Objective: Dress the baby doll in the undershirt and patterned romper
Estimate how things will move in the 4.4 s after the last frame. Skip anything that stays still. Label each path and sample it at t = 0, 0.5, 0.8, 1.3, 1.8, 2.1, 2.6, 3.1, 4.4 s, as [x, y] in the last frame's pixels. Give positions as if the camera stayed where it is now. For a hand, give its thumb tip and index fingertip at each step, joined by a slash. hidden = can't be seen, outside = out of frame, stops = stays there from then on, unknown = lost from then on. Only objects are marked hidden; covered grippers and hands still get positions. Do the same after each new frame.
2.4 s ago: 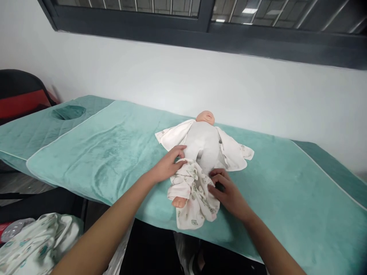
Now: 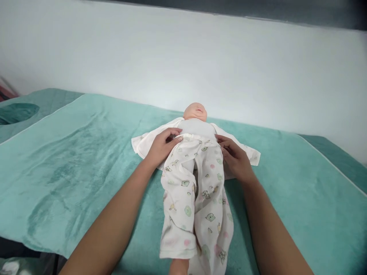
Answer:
baby doll: [196, 128] [196, 128] [198, 121] [198, 121] [195, 119] [196, 119] [197, 115] [196, 116] [195, 114]
white patterned baby pants: [195, 195] [195, 191] [195, 191] [193, 189] [204, 191] [198, 189] [191, 183] stops
left hand: [181, 138]/[180, 138] [178, 136]/[175, 141] [178, 154]/[181, 148] [177, 152]/[181, 145] [181, 142]/[181, 139] [179, 150]/[182, 141] [176, 137]/[174, 139] [173, 139]/[171, 135] [175, 129]/[176, 130]
right hand: [218, 149]/[218, 151] [214, 136]/[218, 141] [215, 153]/[211, 149] [211, 151]/[210, 145] [211, 147]/[210, 142] [211, 149]/[207, 143] [208, 147]/[205, 141] unknown

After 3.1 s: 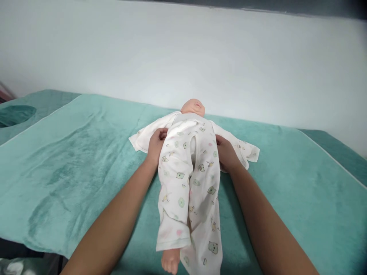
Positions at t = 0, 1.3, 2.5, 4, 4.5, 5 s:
white patterned baby shirt: [234, 142] [234, 142] [234, 142] [241, 159] [236, 157] [229, 154]
white patterned baby pants: [190, 183] [190, 182] [191, 203] [202, 202] [199, 207] [199, 207]
left hand: [172, 137]/[170, 132] [173, 127]/[174, 127] [160, 267]/[156, 273] unknown

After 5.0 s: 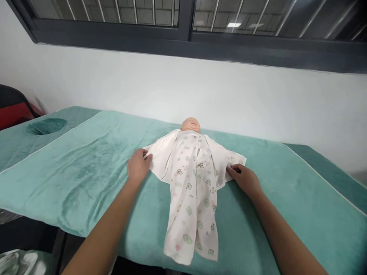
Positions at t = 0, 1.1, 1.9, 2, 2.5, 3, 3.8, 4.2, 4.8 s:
white patterned baby shirt: [218, 159] [192, 163] [191, 162] [191, 162] [190, 162] [191, 162] [189, 160] stops
left hand: [149, 154]/[147, 153] [192, 131]/[193, 136] [193, 129]/[192, 128] [193, 129]/[192, 127] [194, 132]/[193, 125] [193, 131]/[193, 126] [192, 139]/[191, 141] [191, 136]/[192, 137] [192, 136]/[190, 138]
right hand: [229, 166]/[232, 171] [197, 135]/[200, 139] [195, 130]/[194, 131] [195, 131]/[193, 131] [191, 136]/[192, 132] [192, 134]/[194, 130] [195, 140]/[195, 141] [198, 135]/[200, 139] [194, 139]/[193, 138]

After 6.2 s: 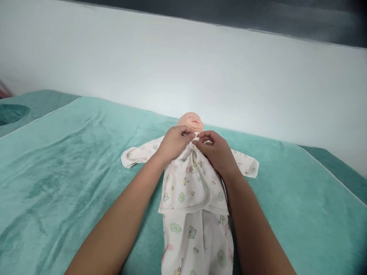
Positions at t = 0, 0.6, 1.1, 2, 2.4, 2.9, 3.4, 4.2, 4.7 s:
white patterned baby shirt: [193, 176] [193, 176] [193, 176] [193, 177] [193, 177] [193, 178] [192, 176] [198, 163] [196, 173]
left hand: [197, 134]/[198, 139] [191, 135]/[196, 133] [193, 136]/[196, 138] [192, 136]/[194, 140] [191, 135]/[193, 140] [191, 138]/[190, 142] [192, 133]/[187, 137] [197, 173]/[196, 173] [194, 170]/[196, 171]
right hand: [195, 141]/[198, 139] [196, 142]/[198, 139] [197, 142]/[197, 140] [198, 142]/[197, 139] [198, 142]/[198, 140] [198, 143]/[197, 141] [198, 142]/[193, 139] [206, 175]/[203, 174] [203, 175]/[213, 183]

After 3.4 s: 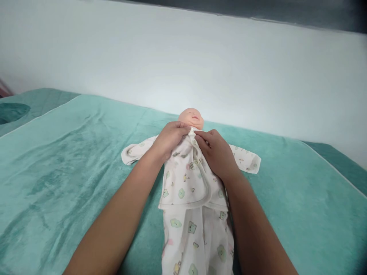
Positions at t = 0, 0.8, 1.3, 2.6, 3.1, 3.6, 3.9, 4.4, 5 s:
white patterned baby shirt: [193, 172] [201, 167] [198, 175] [204, 174] [202, 172] [200, 171] [200, 172] [193, 167] [192, 172]
left hand: [192, 129]/[187, 133] [197, 169]/[196, 169] [194, 166]/[196, 167] [205, 168]/[198, 166] [203, 169]/[203, 165] [196, 164]/[197, 170] [192, 165]/[194, 162] [128, 159]/[127, 148] [114, 162]/[120, 151]
right hand: [198, 138]/[193, 135] [206, 171]/[204, 170] [203, 170]/[214, 179] [207, 168]/[205, 168] [199, 170]/[204, 167] [199, 170]/[200, 167] [208, 164]/[206, 164] [240, 161]/[248, 157] [249, 183]/[249, 176]

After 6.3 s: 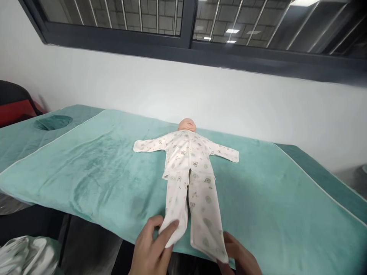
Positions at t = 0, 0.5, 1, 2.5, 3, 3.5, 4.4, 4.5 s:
white patterned baby pants: [192, 210] [185, 211] [187, 205] stops
white romper with teal print: [29, 256] [29, 256] [29, 256] hidden [279, 170] [271, 189] [247, 162] [247, 162]
left hand: [164, 238]/[176, 223] [152, 242]/[164, 234] [154, 184]/[156, 176] unknown

